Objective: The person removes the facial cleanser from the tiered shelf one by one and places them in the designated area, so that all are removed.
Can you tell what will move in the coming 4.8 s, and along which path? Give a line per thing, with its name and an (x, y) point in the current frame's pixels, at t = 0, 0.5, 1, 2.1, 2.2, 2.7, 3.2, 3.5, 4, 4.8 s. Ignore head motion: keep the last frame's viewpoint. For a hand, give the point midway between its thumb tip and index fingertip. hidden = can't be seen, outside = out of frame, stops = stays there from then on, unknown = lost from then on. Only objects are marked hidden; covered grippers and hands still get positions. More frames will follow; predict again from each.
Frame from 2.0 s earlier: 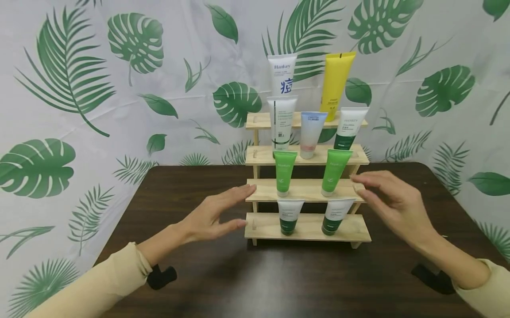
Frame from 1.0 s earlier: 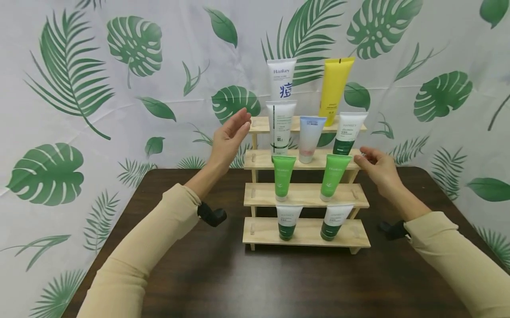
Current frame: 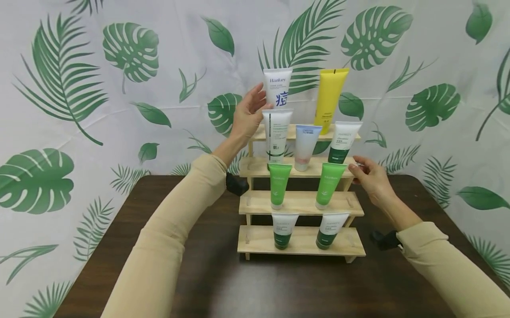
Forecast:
white tube with blue lettering and blue band: (278, 99) (278, 98) (276, 99) (216, 113) (210, 116) (202, 169) (207, 194) (209, 200) stops
left hand: (270, 95) (274, 96) (272, 97) (213, 110) (207, 114) (200, 159) (206, 185) (209, 191) (210, 194) (207, 196)

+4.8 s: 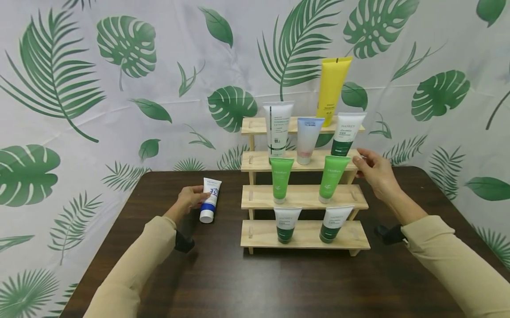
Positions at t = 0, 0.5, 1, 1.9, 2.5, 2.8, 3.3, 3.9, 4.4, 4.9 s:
white tube with blue lettering and blue band: (210, 200) (210, 201) (222, 212) stops
left hand: (209, 191) (207, 192) (204, 170) (271, 73) (320, 64) (325, 67) (327, 66) (330, 68) (332, 72) (332, 74)

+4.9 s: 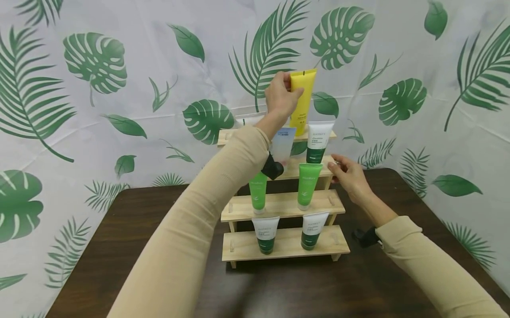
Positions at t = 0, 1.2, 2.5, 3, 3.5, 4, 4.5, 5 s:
yellow cleanser tube: (300, 102) (253, 68) (154, 164) (150, 196) (159, 208) (161, 211) stops
left hand: (300, 84) (248, 49) (154, 142) (153, 176) (163, 189) (166, 194) stops

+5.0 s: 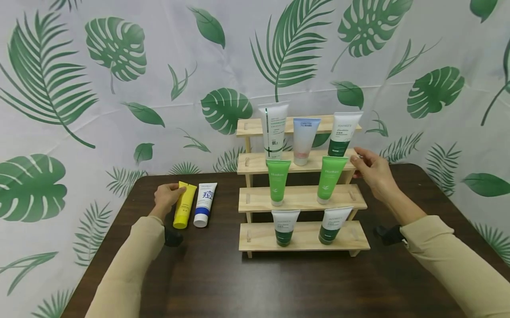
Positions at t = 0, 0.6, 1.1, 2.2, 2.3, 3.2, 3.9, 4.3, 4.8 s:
left hand: (182, 187) (181, 188) (180, 190) (177, 187) (176, 183) (227, 147) (262, 136) (270, 132) (273, 131)

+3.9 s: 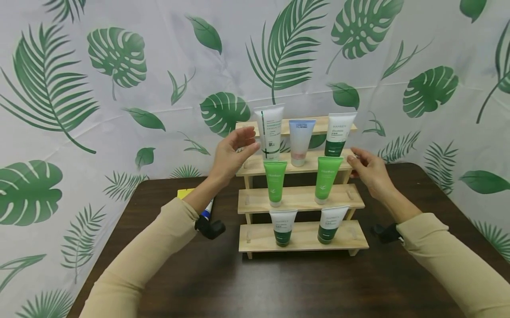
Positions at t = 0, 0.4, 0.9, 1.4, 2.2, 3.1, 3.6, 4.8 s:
tall white tube with green stripe and green cap: (270, 135) (270, 135) (270, 135) (270, 136) (268, 136) (233, 135) (214, 143) (173, 185)
left hand: (259, 138) (267, 134) (269, 133) (271, 133) (267, 132) (232, 129) (213, 136) (172, 174)

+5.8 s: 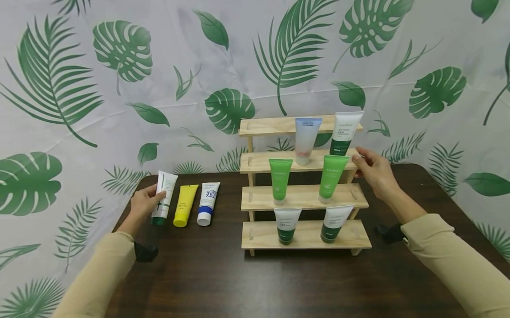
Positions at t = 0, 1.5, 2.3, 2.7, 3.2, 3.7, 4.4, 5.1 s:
left hand: (164, 188) (163, 197) (161, 197) (161, 198) (159, 199) (184, 172) (254, 144) (289, 132)

